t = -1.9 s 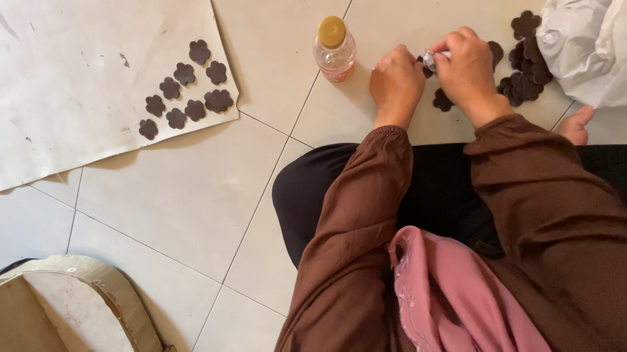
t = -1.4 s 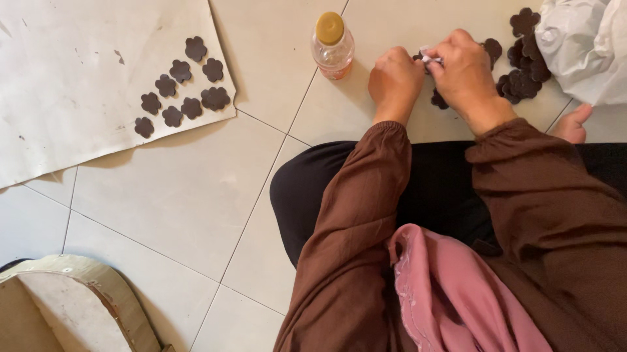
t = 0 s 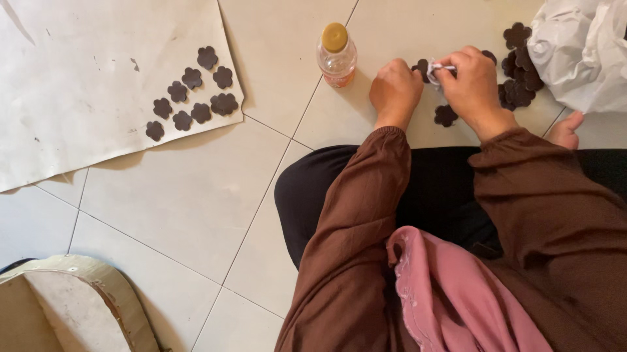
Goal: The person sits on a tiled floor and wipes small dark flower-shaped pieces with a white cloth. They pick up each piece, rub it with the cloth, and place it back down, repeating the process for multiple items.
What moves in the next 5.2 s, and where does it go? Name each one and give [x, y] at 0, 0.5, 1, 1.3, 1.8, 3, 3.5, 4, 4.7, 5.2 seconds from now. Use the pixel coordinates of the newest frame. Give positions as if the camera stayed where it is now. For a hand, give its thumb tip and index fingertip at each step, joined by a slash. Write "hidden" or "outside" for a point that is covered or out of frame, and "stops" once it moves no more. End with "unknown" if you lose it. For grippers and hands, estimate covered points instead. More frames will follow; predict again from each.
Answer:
white cloth: [435, 73] [428, 76] [427, 91] [428, 86] [421, 80] [436, 71] [431, 78] [425, 78] stops
dark flower-shaped piece: [422, 70] [421, 70] [421, 70] [420, 69] [419, 68] [420, 71] [425, 85] stops
right hand: [432, 76]/[435, 73] [427, 81]/[431, 79] [426, 88]/[430, 85] [423, 88]/[426, 84] [419, 87]/[421, 84] [441, 66]/[438, 67] [434, 74]/[436, 72] [430, 71]/[431, 73] [427, 70]/[427, 71] [420, 74]/[421, 73]

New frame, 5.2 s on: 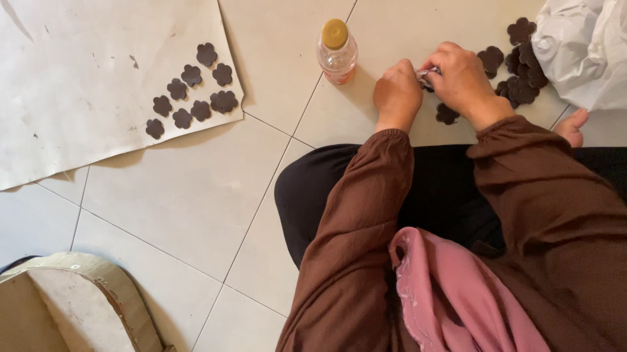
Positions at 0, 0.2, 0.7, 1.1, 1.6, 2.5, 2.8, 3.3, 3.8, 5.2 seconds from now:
white cloth: [425, 75] [435, 52] [548, 22] [532, 18] [448, 63] [419, 83] [446, 61] [457, 52] [428, 85] [424, 89]
dark flower-shaped piece: [427, 84] [430, 78] [427, 72] [429, 65] [422, 82] [420, 88] [426, 81] stops
left hand: [417, 70]/[410, 71] [421, 74]/[411, 74] [420, 64]/[417, 53] [422, 74]/[423, 65] [407, 81]/[403, 57] [410, 86]/[394, 43] [411, 90]/[403, 47] [418, 87]/[421, 74] [415, 80]/[416, 77] [419, 81]/[414, 78]
right hand: [422, 71]/[423, 70] [431, 40]/[435, 41] [547, 5]/[544, 3] [534, 7]/[531, 3] [446, 61]/[448, 55] [424, 75]/[426, 75] [444, 53]/[448, 53] [460, 46]/[458, 43] [427, 86]/[434, 85] [432, 96]/[426, 89]

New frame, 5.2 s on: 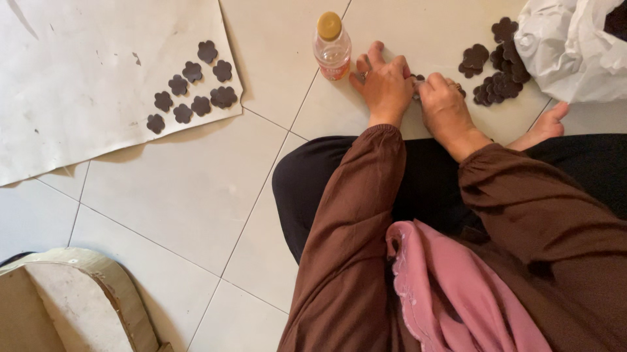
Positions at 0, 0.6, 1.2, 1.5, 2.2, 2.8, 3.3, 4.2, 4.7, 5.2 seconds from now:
white cloth: [416, 89] [421, 84] [418, 85] [417, 86] [438, 62] [409, 79] [419, 60] [568, 2] hidden hidden
dark flower-shaped piece: [417, 84] [416, 84] [418, 83] [414, 83] [414, 84] [410, 88] [413, 85] [416, 80] [408, 99] [206, 91]
left hand: [411, 81]/[406, 78] [411, 81]/[406, 78] [413, 82]/[406, 79] [407, 81]/[405, 79] [409, 92]/[399, 72] [402, 91]/[396, 72] [404, 95]/[397, 77] [412, 86]/[412, 70] [403, 98]/[404, 87] [207, 83]/[204, 76]
right hand: [424, 95]/[419, 89] [431, 85]/[428, 82] [425, 95]/[424, 96] [424, 90]/[425, 90] [435, 68]/[440, 57] [413, 83]/[412, 78] [413, 63]/[416, 62] [554, 4]/outside [517, 20]/[516, 17] [480, 46]/[481, 45]

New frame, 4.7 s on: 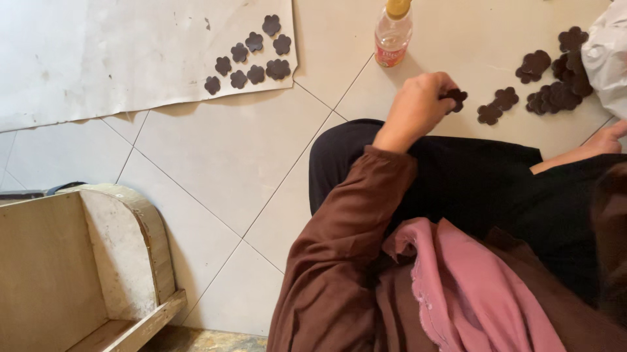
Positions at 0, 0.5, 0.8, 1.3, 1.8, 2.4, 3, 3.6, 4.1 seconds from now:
white cloth: hidden hidden hidden [613, 28] [605, 36] [497, 77] [476, 85] [481, 78] [481, 81]
dark flower-shaped piece: [455, 99] [261, 63] stops
dark flower-shaped piece: [506, 99] [506, 99] [506, 99] [506, 99] [500, 104] [473, 97] stops
left hand: [448, 100]/[452, 89] [261, 58]/[259, 52] [250, 62]/[234, 52] [484, 110]/[487, 96] [493, 118]/[500, 88] [464, 101]/[436, 63] [467, 105]/[424, 53] stops
right hand: [588, 37]/[587, 33] [541, 60]/[543, 59] [547, 51]/[548, 51] [619, 26]/[616, 29] [621, 20]/[621, 28] [495, 75]/[499, 68] [477, 78]/[481, 78] stops

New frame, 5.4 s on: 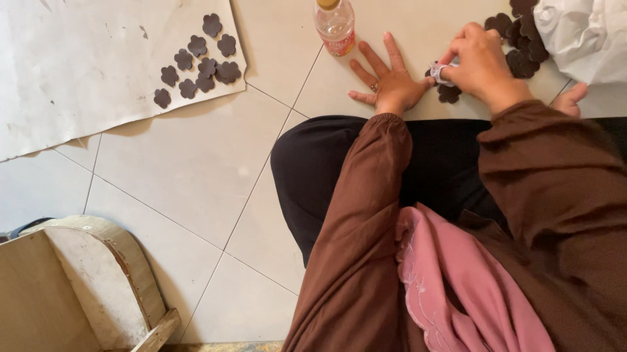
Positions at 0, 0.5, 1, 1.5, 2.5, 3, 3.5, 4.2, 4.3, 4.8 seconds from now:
white cloth: [440, 73] [439, 76] [439, 77] [442, 76] [453, 57] [446, 59] [431, 74] [432, 71] [429, 76] [438, 63]
right hand: [436, 69]/[442, 61] [436, 74]/[444, 68] [440, 73]/[445, 70] [447, 66]/[448, 66] [452, 48]/[452, 48] [443, 57]/[446, 53] [434, 63]/[438, 60] [430, 68]/[433, 65] [430, 73]/[432, 69] [448, 55]/[449, 56]

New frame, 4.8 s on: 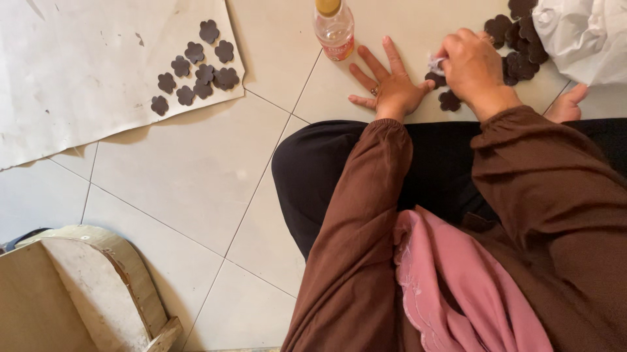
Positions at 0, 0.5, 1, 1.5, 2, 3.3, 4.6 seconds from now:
white cloth: [436, 65] [445, 65] [436, 72] [430, 86] hidden [431, 74] hidden
dark flower-shaped piece: [435, 79] [437, 75] [434, 78] [433, 71] [431, 67] [432, 72] [432, 67]
left hand: [437, 83]/[384, 37] [437, 81]/[383, 35] [431, 72]/[384, 34] [429, 73]/[383, 34] [423, 73]/[380, 34] [430, 72]/[381, 33] [431, 63]/[380, 28]
right hand: [445, 56]/[446, 57] [443, 63]/[446, 61] [437, 71]/[441, 68] [435, 80]/[437, 82] [434, 86]/[427, 81] [437, 78]/[437, 76] [434, 86]/[432, 83]

